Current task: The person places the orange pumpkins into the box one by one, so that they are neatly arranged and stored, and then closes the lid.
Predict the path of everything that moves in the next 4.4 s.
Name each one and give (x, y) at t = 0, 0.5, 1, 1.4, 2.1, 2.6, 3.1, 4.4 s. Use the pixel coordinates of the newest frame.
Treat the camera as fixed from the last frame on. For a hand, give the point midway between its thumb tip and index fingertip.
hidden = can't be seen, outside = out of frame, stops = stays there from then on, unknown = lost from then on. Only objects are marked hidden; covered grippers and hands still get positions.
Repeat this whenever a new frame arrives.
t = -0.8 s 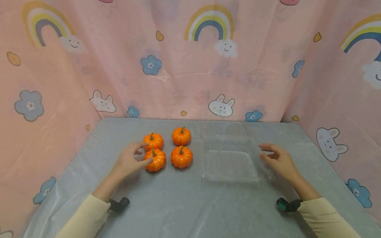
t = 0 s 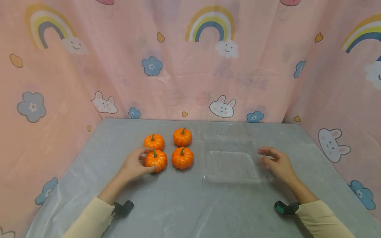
small orange pumpkin: (156, 161) (155, 159) (155, 153) (164, 146) (187, 144) (201, 142) (215, 144) (238, 158)
left hand: (161, 159) (160, 157) (160, 150) (169, 144) (192, 141) (206, 140) (219, 141) (243, 155)

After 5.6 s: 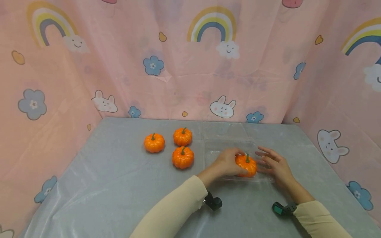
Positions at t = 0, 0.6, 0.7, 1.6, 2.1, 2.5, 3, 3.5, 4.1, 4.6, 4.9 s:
left hand: (251, 163) (252, 164) (252, 165) (244, 153) (224, 142) (205, 137) (192, 143) (189, 150) (188, 153) (187, 151) (189, 148)

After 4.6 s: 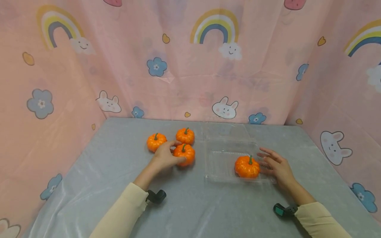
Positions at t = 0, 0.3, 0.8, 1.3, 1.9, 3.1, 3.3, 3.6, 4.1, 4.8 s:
small orange pumpkin: (185, 155) (186, 152) (190, 148) (196, 149) (204, 151) (222, 160) (223, 161) (223, 162) (223, 163) (223, 165)
left hand: (189, 151) (191, 148) (195, 146) (201, 146) (209, 148) (228, 156) (230, 157) (230, 158) (229, 160) (228, 163)

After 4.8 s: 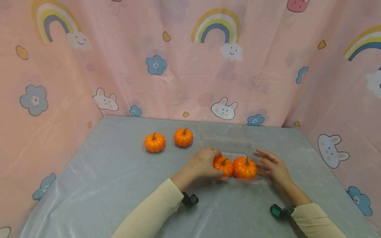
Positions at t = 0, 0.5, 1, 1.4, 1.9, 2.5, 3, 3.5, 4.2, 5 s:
left hand: (227, 165) (226, 164) (229, 157) (226, 150) (210, 142) (189, 138) (170, 134) (158, 134) (156, 137) (157, 138)

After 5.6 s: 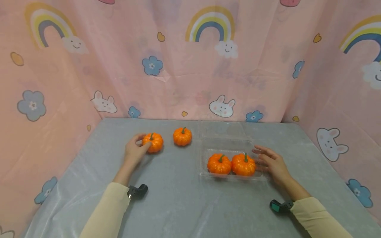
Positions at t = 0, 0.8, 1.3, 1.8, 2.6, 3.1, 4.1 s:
small orange pumpkin: (153, 143) (160, 137) (179, 136) (195, 136) (214, 139) (223, 140) (234, 143)
left hand: (154, 138) (163, 132) (181, 131) (197, 132) (217, 136) (227, 137) (238, 141)

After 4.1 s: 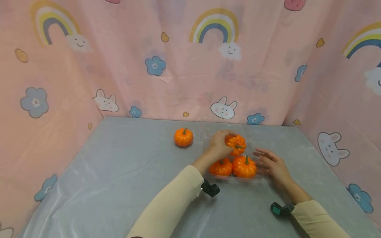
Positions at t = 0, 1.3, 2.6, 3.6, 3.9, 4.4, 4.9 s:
left hand: (240, 142) (240, 144) (237, 141) (208, 131) (199, 129) (190, 130) (184, 132)

